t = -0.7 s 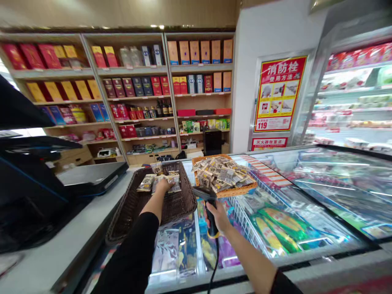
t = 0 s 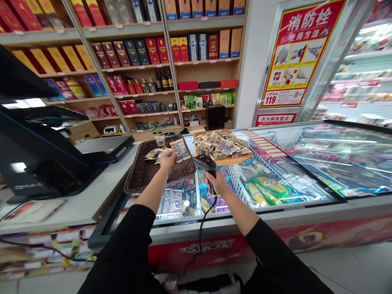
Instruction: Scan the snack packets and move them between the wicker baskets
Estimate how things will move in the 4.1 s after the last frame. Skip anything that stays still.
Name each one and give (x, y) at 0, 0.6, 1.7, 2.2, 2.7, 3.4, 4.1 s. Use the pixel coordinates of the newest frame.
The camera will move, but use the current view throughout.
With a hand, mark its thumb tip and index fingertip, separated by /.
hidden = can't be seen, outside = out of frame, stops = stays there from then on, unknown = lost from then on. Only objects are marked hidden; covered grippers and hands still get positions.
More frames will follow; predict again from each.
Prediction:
black barcode scanner: (208, 167) (204, 170) (230, 156) (218, 160) (218, 161) (203, 168) (220, 161)
small snack packet: (179, 149) (183, 150) (211, 137) hidden hidden hidden hidden
small snack packet: hidden hidden hidden (174, 155) (175, 149) (180, 149) (178, 147)
left hand: (181, 152)/(177, 156) (182, 150)/(181, 149) (206, 143)/(214, 140) (180, 160)/(177, 157) (178, 147)/(174, 148) (182, 150)/(176, 149) (182, 146)/(181, 143)
right hand: (205, 173)/(205, 176) (201, 176)/(203, 179) (230, 157)/(226, 159) (216, 162)/(214, 167) (214, 165)/(212, 172) (201, 174)/(204, 180) (216, 164)/(215, 169)

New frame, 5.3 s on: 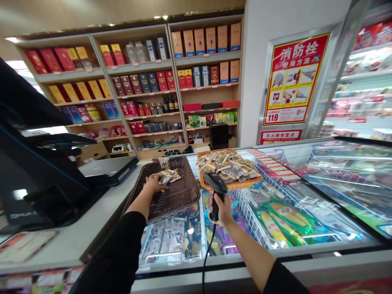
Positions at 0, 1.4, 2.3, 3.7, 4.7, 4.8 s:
black barcode scanner: (217, 188) (217, 191) (216, 191) (237, 184) (211, 195) (210, 194)
small snack packet: (157, 177) (185, 164) (192, 169) (201, 159) hidden hidden
left hand: (167, 186)/(161, 177) (185, 166)/(184, 170) (189, 174)/(189, 169) (195, 161)/(203, 157) (176, 169)/(177, 170) (179, 167)/(180, 168)
right hand: (214, 194)/(212, 204) (214, 197)/(213, 202) (215, 199)/(213, 202) (235, 185)/(231, 189) (209, 198)/(210, 201) (208, 200)/(209, 202)

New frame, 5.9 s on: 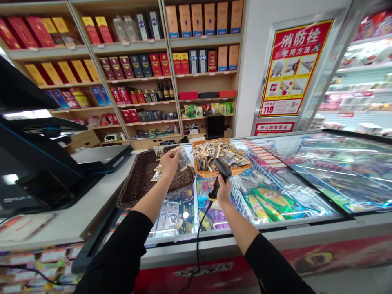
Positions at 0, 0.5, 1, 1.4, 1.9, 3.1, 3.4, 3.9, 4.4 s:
black barcode scanner: (221, 172) (222, 169) (210, 173) (212, 173) (200, 178) (220, 171) (218, 170) (209, 172) (210, 172)
small snack packet: (182, 157) (202, 150) hidden hidden hidden hidden hidden hidden hidden
small snack packet: hidden (161, 173) (162, 166) (163, 161) (175, 160) (201, 156) (203, 159) hidden hidden
small snack packet: hidden hidden hidden hidden hidden (161, 164) (161, 164) (163, 163) (167, 158)
left hand: (179, 150)/(178, 156) (204, 154)/(202, 155) (165, 173)/(162, 170) (164, 162)/(164, 163) (176, 160)/(173, 164) (197, 155)/(197, 157) (196, 161)/(196, 161) (166, 169)/(163, 162) (166, 159)/(166, 160)
right hand: (219, 173)/(217, 177) (220, 171)/(218, 178) (208, 176)/(207, 182) (209, 177)/(207, 181) (198, 185)/(200, 189) (219, 173)/(217, 177) (217, 173)/(215, 179) (207, 175)/(206, 180) (208, 175)/(207, 181)

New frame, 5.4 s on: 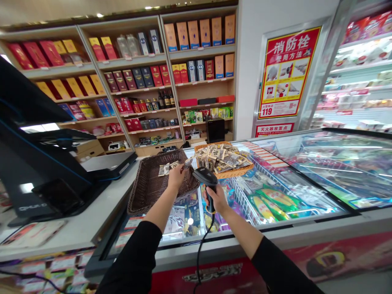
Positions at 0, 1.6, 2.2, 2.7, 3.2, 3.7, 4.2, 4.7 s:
black barcode scanner: (208, 180) (212, 175) (215, 176) (209, 179) (205, 181) (219, 174) (223, 170) (219, 170)
small snack packet: hidden hidden (176, 171) (187, 165) (184, 164) (185, 154) (207, 147) hidden
right hand: (205, 187)/(204, 191) (211, 178)/(207, 186) (213, 179)/(210, 186) (206, 184)/(207, 189) (204, 188)/(205, 190) (216, 176)/(215, 180) (222, 170)/(220, 175) (217, 172)/(215, 178)

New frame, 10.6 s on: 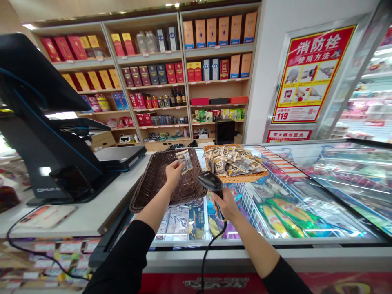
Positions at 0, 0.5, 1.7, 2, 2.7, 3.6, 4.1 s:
small snack packet: (184, 161) (184, 161) (186, 169) stops
left hand: (186, 163)/(185, 160) (186, 163)/(185, 160) (186, 170)/(185, 169) stops

